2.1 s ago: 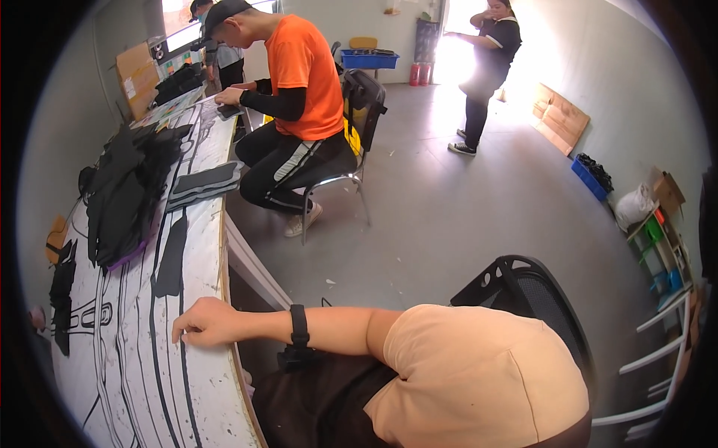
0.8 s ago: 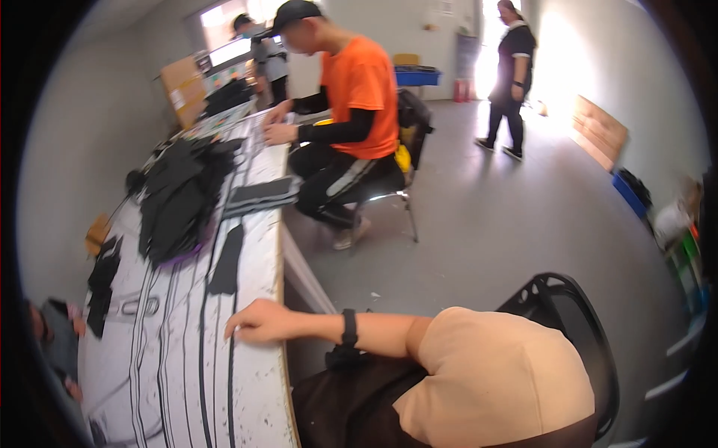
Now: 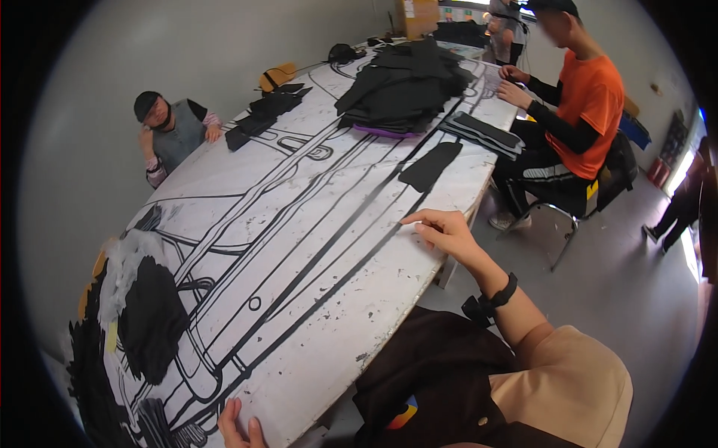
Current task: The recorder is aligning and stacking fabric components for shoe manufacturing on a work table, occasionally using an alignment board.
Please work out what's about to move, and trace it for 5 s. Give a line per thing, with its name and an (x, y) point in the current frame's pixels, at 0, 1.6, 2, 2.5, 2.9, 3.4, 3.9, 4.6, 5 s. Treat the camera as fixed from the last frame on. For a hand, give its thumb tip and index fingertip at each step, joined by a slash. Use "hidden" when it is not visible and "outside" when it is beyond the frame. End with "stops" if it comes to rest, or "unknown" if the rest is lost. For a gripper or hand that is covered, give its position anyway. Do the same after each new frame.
black fabric piece: (431, 166) (431, 166) (426, 166) (389, 128) (419, 93) hidden hidden hidden hidden
left hand: (255, 420)/(234, 402) (247, 403)/(229, 384) (254, 421)/(235, 401) (254, 418)/(236, 401) (259, 417)/(237, 398) (254, 346)/(251, 335) (253, 350)/(250, 339) (247, 355)/(243, 343) (244, 358)/(239, 345)
right hand: (417, 228)/(405, 223) (435, 171)/(424, 163) (440, 160)/(442, 147) (401, 98)/(405, 94) (442, 58)/(443, 56) (419, 190)/(409, 192) (413, 195)/(404, 199) stops

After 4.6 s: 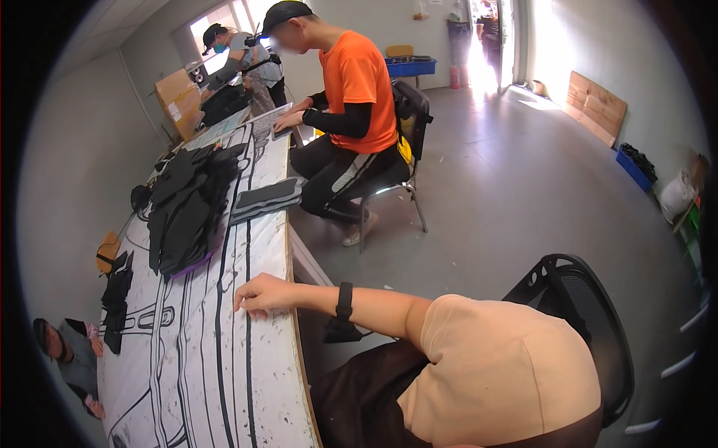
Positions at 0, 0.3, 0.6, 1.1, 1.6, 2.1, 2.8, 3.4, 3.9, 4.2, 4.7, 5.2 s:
right hand: (244, 305)/(241, 312) (244, 306)/(240, 313) (244, 306)/(241, 313) (245, 303)/(242, 311) (214, 447)/(132, 446) unknown

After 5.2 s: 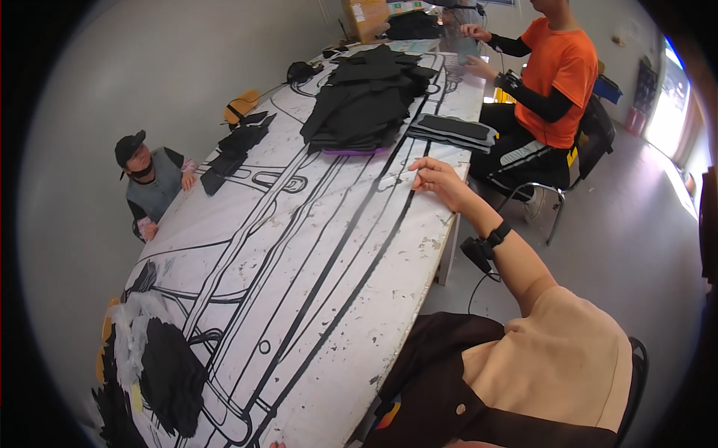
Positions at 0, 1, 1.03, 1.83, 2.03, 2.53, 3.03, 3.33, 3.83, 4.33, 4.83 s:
gray felt fabric piece: hidden hidden hidden (455, 167) (459, 169) (419, 182) (283, 345) (351, 340) (333, 340) (294, 348) (340, 356)
left hand: outside/(274, 446) outside/(275, 447) outside outside/(273, 445) outside/(272, 446) outside/(274, 443) outside/(282, 443) (298, 447)/(285, 438) (371, 407)/(355, 408) (283, 429)/(278, 423) (327, 429)/(324, 423)
right hand: (421, 171)/(411, 169) (418, 173)/(408, 171) (420, 175)/(410, 173) (447, 198)/(445, 214) (471, 177)/(467, 197) (401, 196)/(402, 209) (283, 318)/(293, 330) (368, 287)/(353, 289) (347, 316)/(331, 310) (327, 310)/(317, 281) (394, 315)/(360, 277)

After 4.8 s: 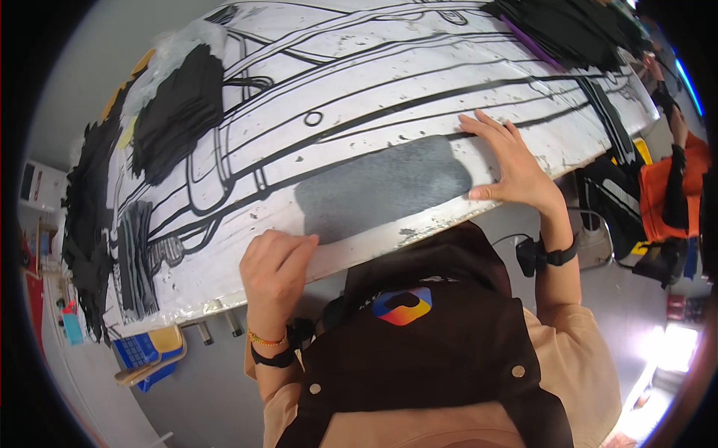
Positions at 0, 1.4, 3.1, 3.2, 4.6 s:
gray felt fabric piece: (384, 186) (361, 197) stops
left hand: (307, 253)/(312, 244) (295, 249)/(287, 233) (148, 143)/(139, 127) (148, 142)/(139, 125) (253, 252)/(243, 232)
right hand: (465, 193)/(466, 132) (469, 207)/(464, 193) (468, 225)/(456, 210) (468, 223)/(456, 208) (429, 198)/(421, 174)

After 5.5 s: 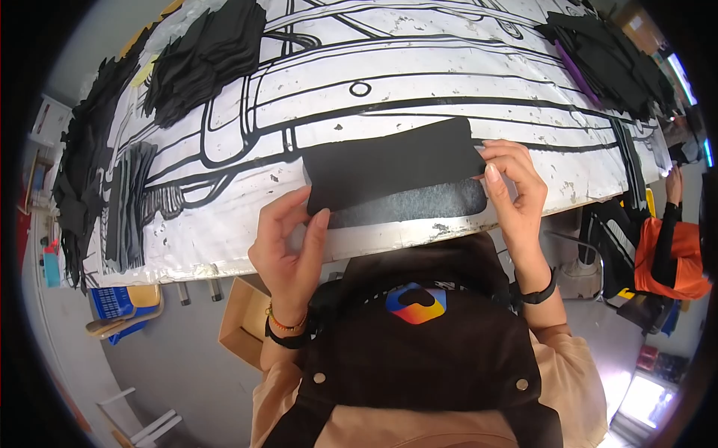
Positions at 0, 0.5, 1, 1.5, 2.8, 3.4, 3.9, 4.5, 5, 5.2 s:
black rectangular fabric piece: (395, 166) (392, 172) (393, 184) (393, 182) (396, 182) (395, 181) (394, 181) (390, 181) (383, 180) (383, 180)
left hand: (321, 213)/(302, 190) (318, 217)/(301, 196) (318, 220)/(308, 206) (319, 219)/(309, 206) (323, 219)/(317, 202) (320, 219)/(316, 200) (323, 216)/(319, 200) (325, 214)/(320, 203) (276, 213)/(272, 203) (315, 210)/(302, 176)
right hand: (484, 169)/(481, 174) (484, 198)/(488, 198) (486, 199)/(489, 201) (484, 200)/(488, 202) (487, 201)/(488, 202) (483, 202)/(487, 203) (484, 201)/(489, 204) (451, 200)/(452, 176) (399, 238)/(383, 188) (398, 238)/(382, 188)

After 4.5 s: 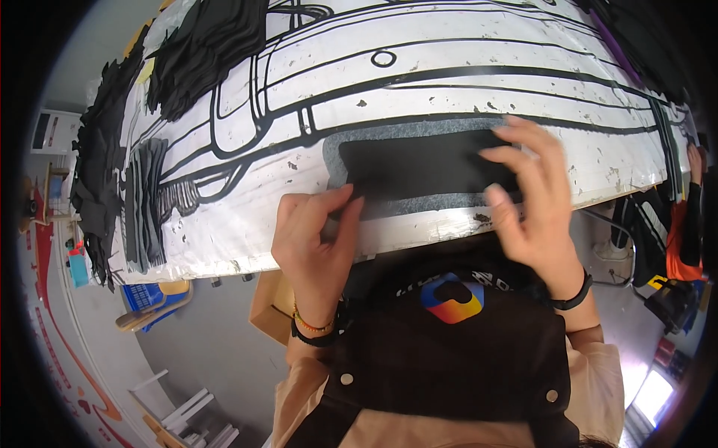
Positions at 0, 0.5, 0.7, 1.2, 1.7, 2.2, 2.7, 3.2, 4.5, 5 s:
gray felt fabric piece: (424, 203) (424, 203) (424, 203) (424, 203) (436, 198) (366, 200) (103, 182) (144, 192) hidden hidden
black rectangular fabric piece: (426, 165) (418, 163) (418, 163) (418, 163) (433, 165) (367, 195) (103, 182) (144, 192) hidden hidden
left hand: (354, 202)/(347, 191) (298, 204)/(292, 194) (341, 202)/(323, 164) (424, 215)/(398, 151) (426, 216)/(398, 152) (292, 235)/(300, 214) (115, 247)/(104, 225) (145, 251)/(127, 226) (198, 239)/(185, 231) (196, 240)/(186, 232)
right hand: (496, 188)/(497, 160) (437, 228)/(418, 171) (436, 227)/(417, 172) (488, 184)/(479, 153) (492, 186)/(482, 156) (580, 150)/(558, 144) (557, 154)/(542, 150) (583, 15)/(568, 29) unknown

